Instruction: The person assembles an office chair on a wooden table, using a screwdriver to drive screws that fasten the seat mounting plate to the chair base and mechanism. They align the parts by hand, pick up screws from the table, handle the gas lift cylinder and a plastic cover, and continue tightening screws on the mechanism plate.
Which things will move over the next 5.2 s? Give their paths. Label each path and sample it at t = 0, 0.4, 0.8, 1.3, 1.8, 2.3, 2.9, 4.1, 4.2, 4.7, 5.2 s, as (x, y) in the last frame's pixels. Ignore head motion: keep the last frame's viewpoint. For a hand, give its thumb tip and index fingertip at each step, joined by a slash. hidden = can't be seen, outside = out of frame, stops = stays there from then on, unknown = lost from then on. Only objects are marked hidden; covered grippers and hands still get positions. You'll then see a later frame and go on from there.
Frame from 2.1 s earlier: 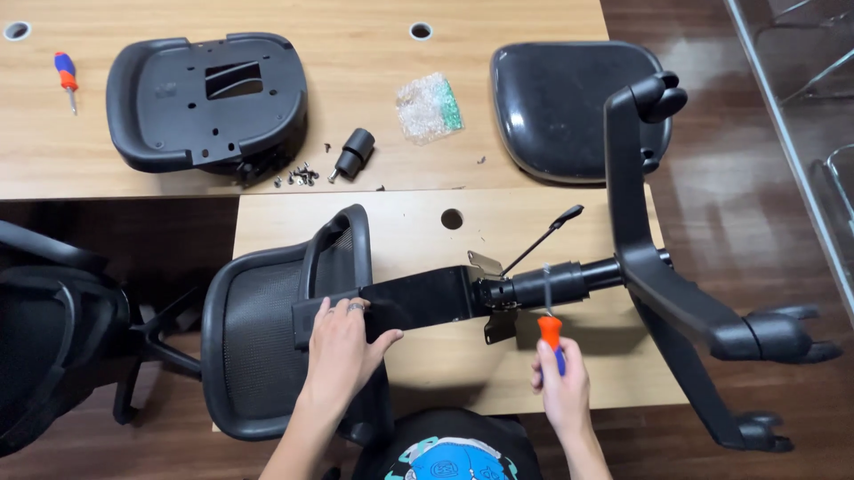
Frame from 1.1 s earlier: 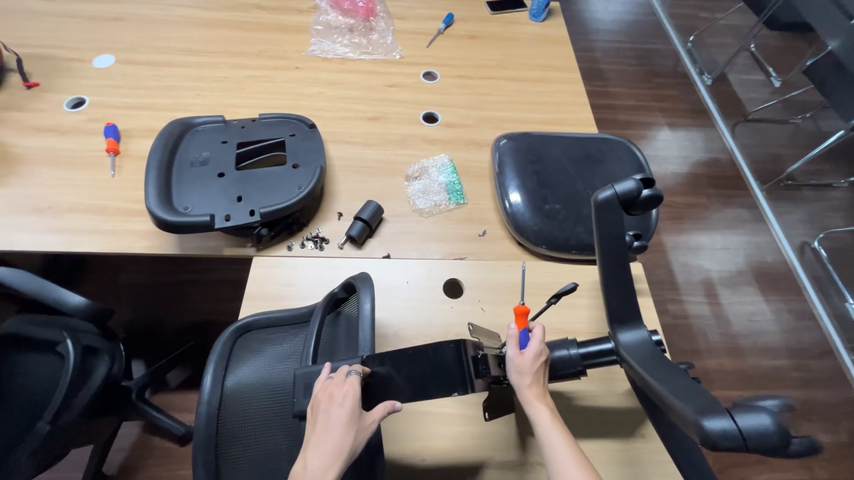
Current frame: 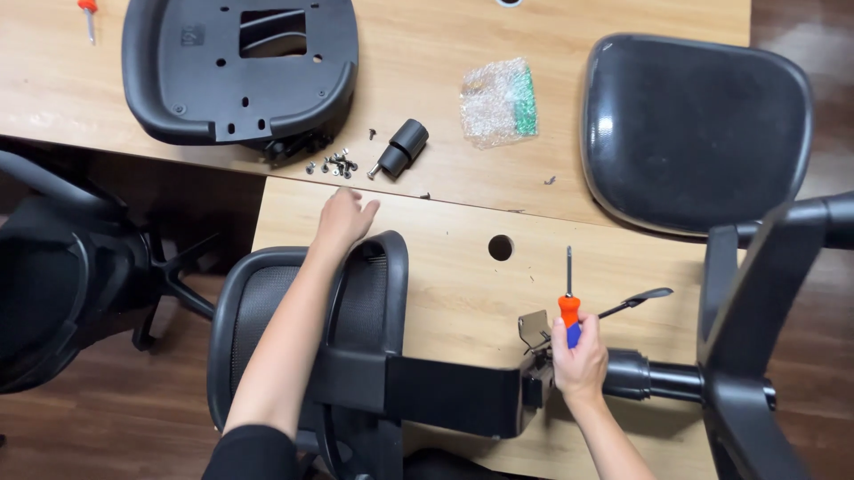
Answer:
orange and blue screwdriver: (570, 303) (571, 306) (570, 312) (576, 302) (560, 471) (545, 382) (565, 409) stops
black stepped cylinder: (403, 148) (410, 144) (415, 162) (368, 272) outside outside outside outside outside outside outside
left hand: (376, 203)/(355, 198) (420, 169)/(400, 134) (422, 165)/(394, 140) (338, 240)/(408, 227) (367, 436)/(448, 425) outside outside (502, 464)/outside (501, 463)/outside outside outside/(533, 457)
right hand: (559, 319)/(571, 318) (562, 328)/(575, 325) (560, 331)/(572, 328) (564, 317)/(576, 317) outside (524, 404)/(557, 397) outside outside outside/(563, 476) outside/(576, 465) outside/(584, 466)

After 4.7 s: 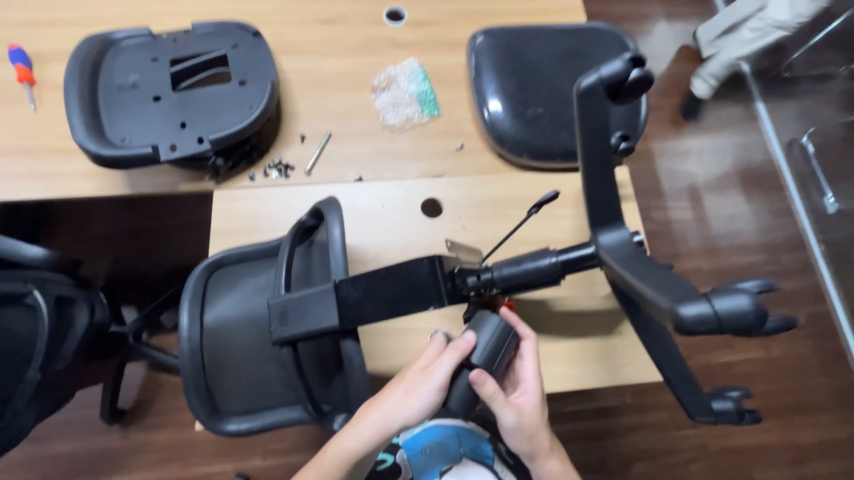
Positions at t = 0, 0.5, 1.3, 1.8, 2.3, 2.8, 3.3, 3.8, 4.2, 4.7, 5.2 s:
black stepped cylinder: (482, 357) (493, 335) (508, 332) (509, 315) (596, 387) (646, 430) (579, 282) (597, 330) (597, 347) (598, 354) (597, 354)
silver metal rod: (318, 152) (318, 152) (318, 152) (318, 152) (318, 152) (317, 168) (333, 329) (422, 371) (428, 373) stops
left hand: (462, 338)/(469, 352) (467, 310)/(462, 305) (514, 375)/(474, 308) (523, 377)/(477, 282) (311, 185)/(295, 179) (309, 188)/(299, 188) (324, 365)/(331, 372) (395, 397)/(399, 404) (400, 396)/(402, 402) (405, 396)/(406, 401) (406, 392)/(407, 398)
right hand: (473, 372)/(502, 309) (484, 359)/(502, 300) (544, 356)/(520, 291) (529, 333)/(524, 279) unknown

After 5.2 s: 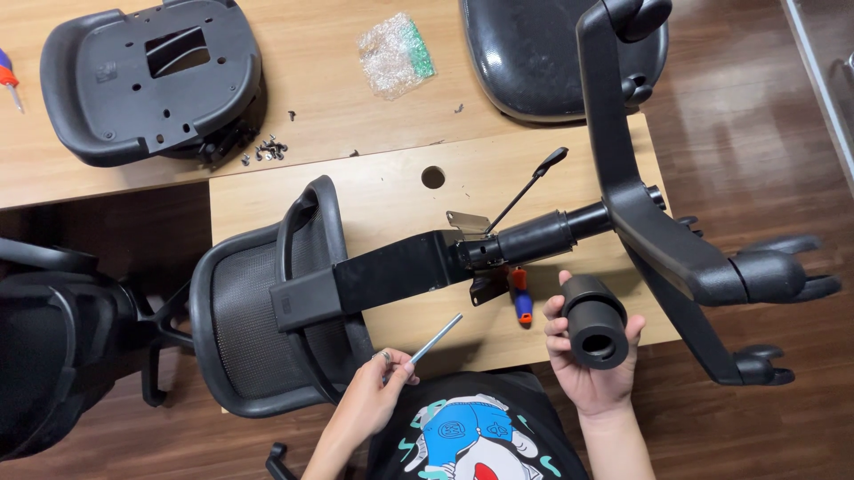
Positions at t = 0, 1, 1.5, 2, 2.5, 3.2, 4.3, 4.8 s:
black stepped cylinder: (594, 320) (564, 313) stops
silver metal rod: (430, 345) (432, 365) (430, 357) (441, 345) (454, 347) (507, 336) (283, 163) (304, 149)
left hand: (408, 364)/(411, 369) (419, 369)/(411, 369) (425, 360)/(414, 359) (444, 353)/(433, 347) (453, 363)/(445, 353) (461, 367)/(452, 361) (270, 191)/(275, 195) (301, 162)/(298, 165)
right hand: (646, 323)/(562, 278) (570, 296)/(547, 306) (582, 306)/(547, 315) (512, 350)/(492, 359) (483, 332)/(456, 344) (504, 334)/(494, 340) (572, 334)/(588, 314) (574, 346)/(617, 327)

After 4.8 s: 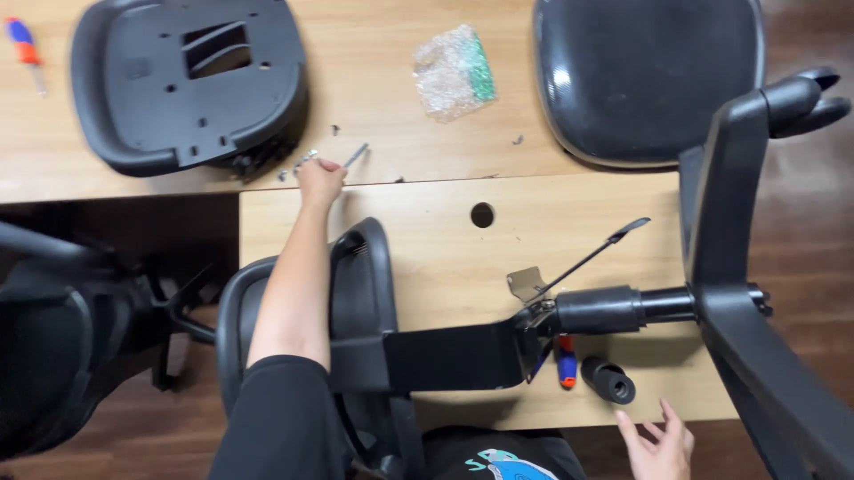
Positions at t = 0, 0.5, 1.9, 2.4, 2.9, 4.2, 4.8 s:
orange and blue screwdriver: (566, 345) (566, 345) (566, 345) (566, 345) (566, 345) (604, 388) (604, 410)
black stepped cylinder: (608, 380) (613, 384) (516, 338) (369, 142) (360, 141) (388, 160) (388, 160)
left hand: (343, 171)/(340, 173) (336, 181)/(335, 176) (537, 381)/(524, 317) (390, 149)/(359, 122) (371, 148)/(336, 116) (543, 288)/(540, 283) (538, 294)/(528, 284)
right hand: (619, 417)/(667, 401) (596, 386)/(631, 369) outside/(612, 413) unknown

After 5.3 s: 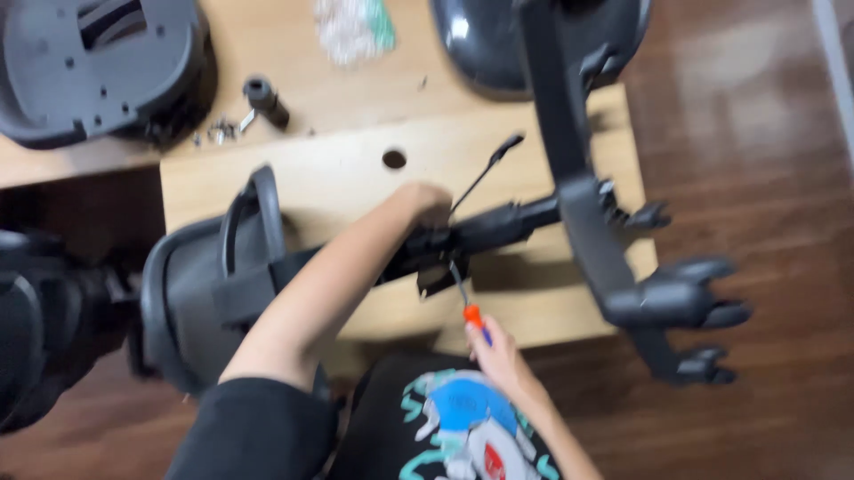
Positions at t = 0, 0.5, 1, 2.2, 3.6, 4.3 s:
orange and blue screwdriver: (471, 311) (489, 323) (529, 325) (723, 372) (762, 210) (545, 349)
black office chair frame with mesh backrest and wheeled base: (432, 244) (442, 252) (441, 253) (410, 241) (423, 260) (405, 250)
left hand: (435, 219)/(426, 219) (446, 227)/(438, 227) (456, 231)/(439, 225) (337, 247)/(319, 227) (331, 264)/(325, 250) (330, 239)/(318, 229)
right hand: (471, 326)/(472, 329) (484, 337)/(489, 334) (524, 339)/(523, 339) (732, 381)/(736, 369) (773, 224)/(742, 225) (553, 366)/(549, 362)

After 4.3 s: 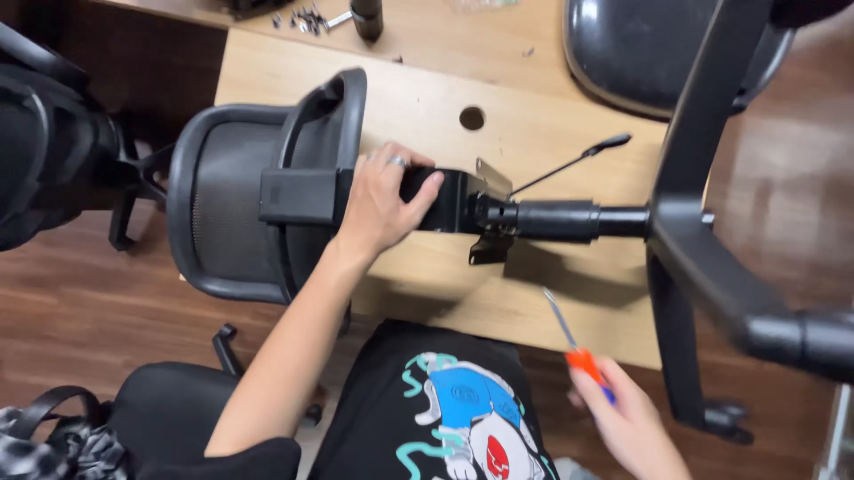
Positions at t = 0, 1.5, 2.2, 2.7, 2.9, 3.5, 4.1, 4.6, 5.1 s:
orange and blue screwdriver: (578, 357) (534, 267) (525, 295) (511, 287) (508, 288) (503, 282) (518, 285) (519, 302) (535, 324)
black office chair frame with mesh backrest and wheeled base: (494, 215) (501, 210) (502, 206) (506, 205) (504, 206) (511, 208) (502, 208) (492, 220) (513, 203)
left hand: (436, 175)/(425, 162) (426, 168)/(420, 165) (428, 167)/(424, 164) (428, 166)/(425, 164) (431, 166)/(426, 162) (435, 167)/(430, 165) (516, 184)/(511, 177) (509, 201)/(506, 199) (505, 337)/(493, 309)
right hand: (579, 376)/(571, 372) (522, 297)/(546, 268) (525, 319)/(546, 298) (508, 308)/(517, 293) (508, 311)/(516, 293) (501, 303)/(506, 286) (514, 298)/(520, 287) (513, 305)/(515, 299) (528, 312)/(523, 314)

